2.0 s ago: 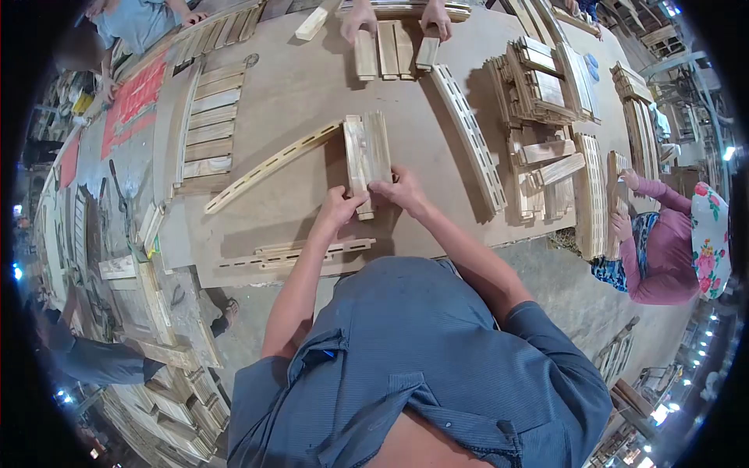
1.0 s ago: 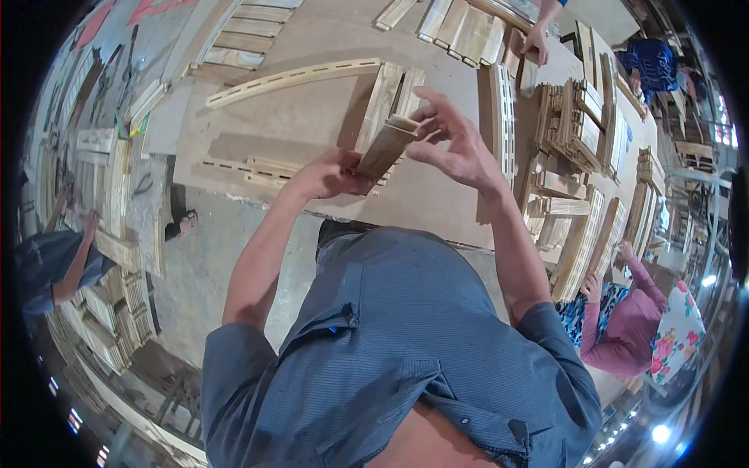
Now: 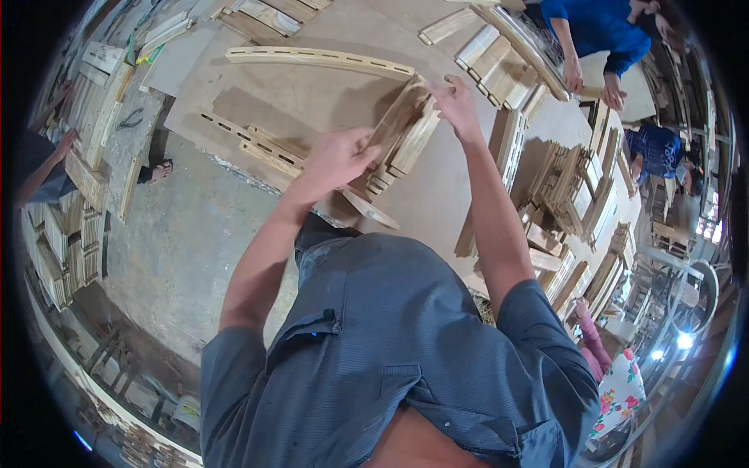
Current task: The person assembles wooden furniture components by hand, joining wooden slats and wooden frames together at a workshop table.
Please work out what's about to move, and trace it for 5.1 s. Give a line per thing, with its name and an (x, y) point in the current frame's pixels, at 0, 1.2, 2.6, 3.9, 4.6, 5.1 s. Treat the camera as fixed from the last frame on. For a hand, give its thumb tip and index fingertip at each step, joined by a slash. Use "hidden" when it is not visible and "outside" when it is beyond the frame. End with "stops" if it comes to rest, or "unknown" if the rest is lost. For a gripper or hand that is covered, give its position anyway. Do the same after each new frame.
short wooden slat: (396, 122) (345, 182) (344, 198) stops
short wooden slat: hidden hidden (340, 135) (313, 156) (307, 164) (294, 172)
left hand: (376, 159)/(368, 136) (329, 192)/(341, 186) (313, 199)/(332, 186) (303, 168)/(307, 158) (297, 172)/(306, 159) (294, 177)/(305, 163)
right hand: (425, 84)/(439, 83) (342, 188)/(364, 178) (362, 148)/(368, 152) (310, 153)/(307, 131) (307, 160)/(299, 148) (275, 176)/(263, 164)

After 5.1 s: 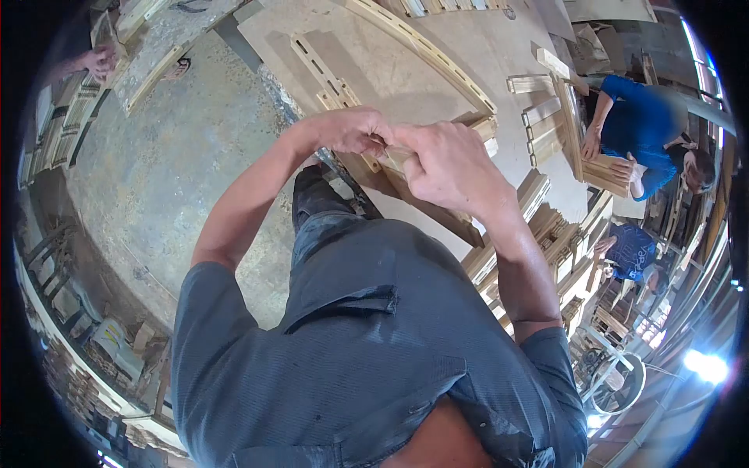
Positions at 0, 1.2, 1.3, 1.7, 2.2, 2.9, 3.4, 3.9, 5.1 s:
short wooden slat: (401, 158) (415, 178) stops
short wooden slat: hidden (491, 103) (454, 97) (418, 111) (408, 122) (390, 149) stops
short wooden slat: hidden hidden hidden hidden hidden hidden (452, 174) (517, 136) (348, 103)
left hand: (379, 156)/(394, 148) (398, 99)/(402, 77) (395, 106)/(402, 89) (375, 128)/(384, 120) (376, 127)/(380, 119) (353, 126)/(372, 125) (339, 139)/(348, 121) (329, 118)/(332, 99) (342, 101)/(347, 98)
right hand: (409, 160)/(393, 138) (508, 98)/(520, 81) (471, 93)/(483, 73) (431, 101)/(443, 87) (437, 112)/(440, 96) (421, 83)/(412, 91) (465, 148)/(491, 148) (537, 124)/(545, 129) (367, 90)/(392, 97)

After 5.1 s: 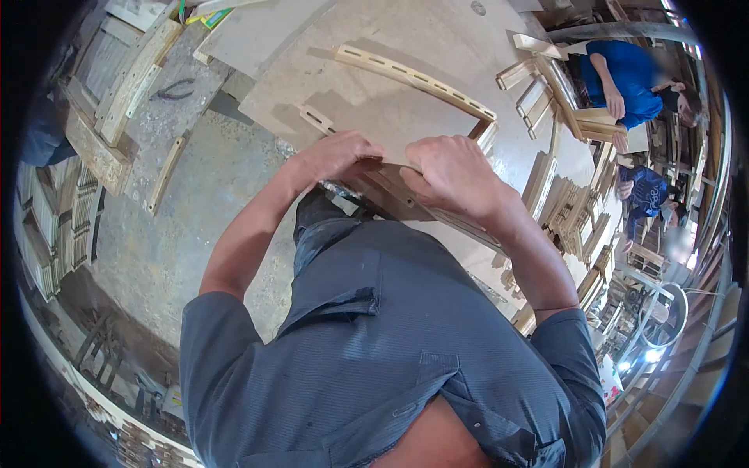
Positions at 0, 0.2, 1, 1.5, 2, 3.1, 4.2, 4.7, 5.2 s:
short wooden slat: (387, 177) (396, 178) (411, 178) stops
short wooden slat: hidden hidden (493, 158) (397, 110) (389, 143) (387, 157) stops
short wooden slat: hidden hidden hidden hidden hidden (471, 170) (366, 103) (342, 123) (353, 124)
left hand: (374, 167)/(377, 163) (372, 169)/(377, 161) (349, 183)/(344, 165) (368, 144)/(378, 125) (354, 150)/(365, 146) (337, 168)/(335, 149) (343, 129)/(354, 114) (333, 143)/(345, 136) (293, 133)/(299, 112)
right hand: (408, 172)/(428, 170) (412, 170)/(434, 179) (523, 129)/(526, 125) (409, 121)/(423, 103) (414, 139)/(418, 128) (475, 176)/(497, 148) (375, 88)/(393, 77) (347, 121)/(370, 118) (503, 101)/(517, 106)

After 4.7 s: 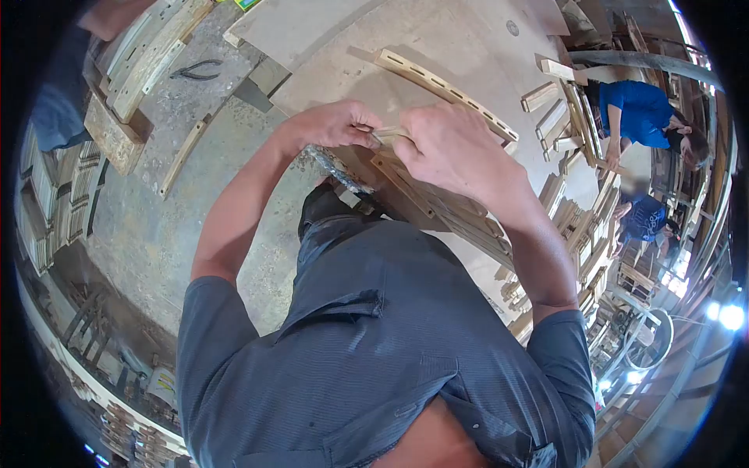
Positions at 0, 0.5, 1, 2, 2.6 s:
short wooden slat: hidden (489, 167) (504, 183) (381, 100) (374, 113)
left hand: (375, 152)/(386, 146) (335, 137)/(343, 115) (336, 136)/(338, 116) (356, 119)/(364, 111) (346, 131)/(356, 109)
right hand: (406, 140)/(425, 139) (528, 126)/(539, 131) (517, 160)/(527, 157) (395, 89)/(404, 79) (391, 134)/(406, 97)

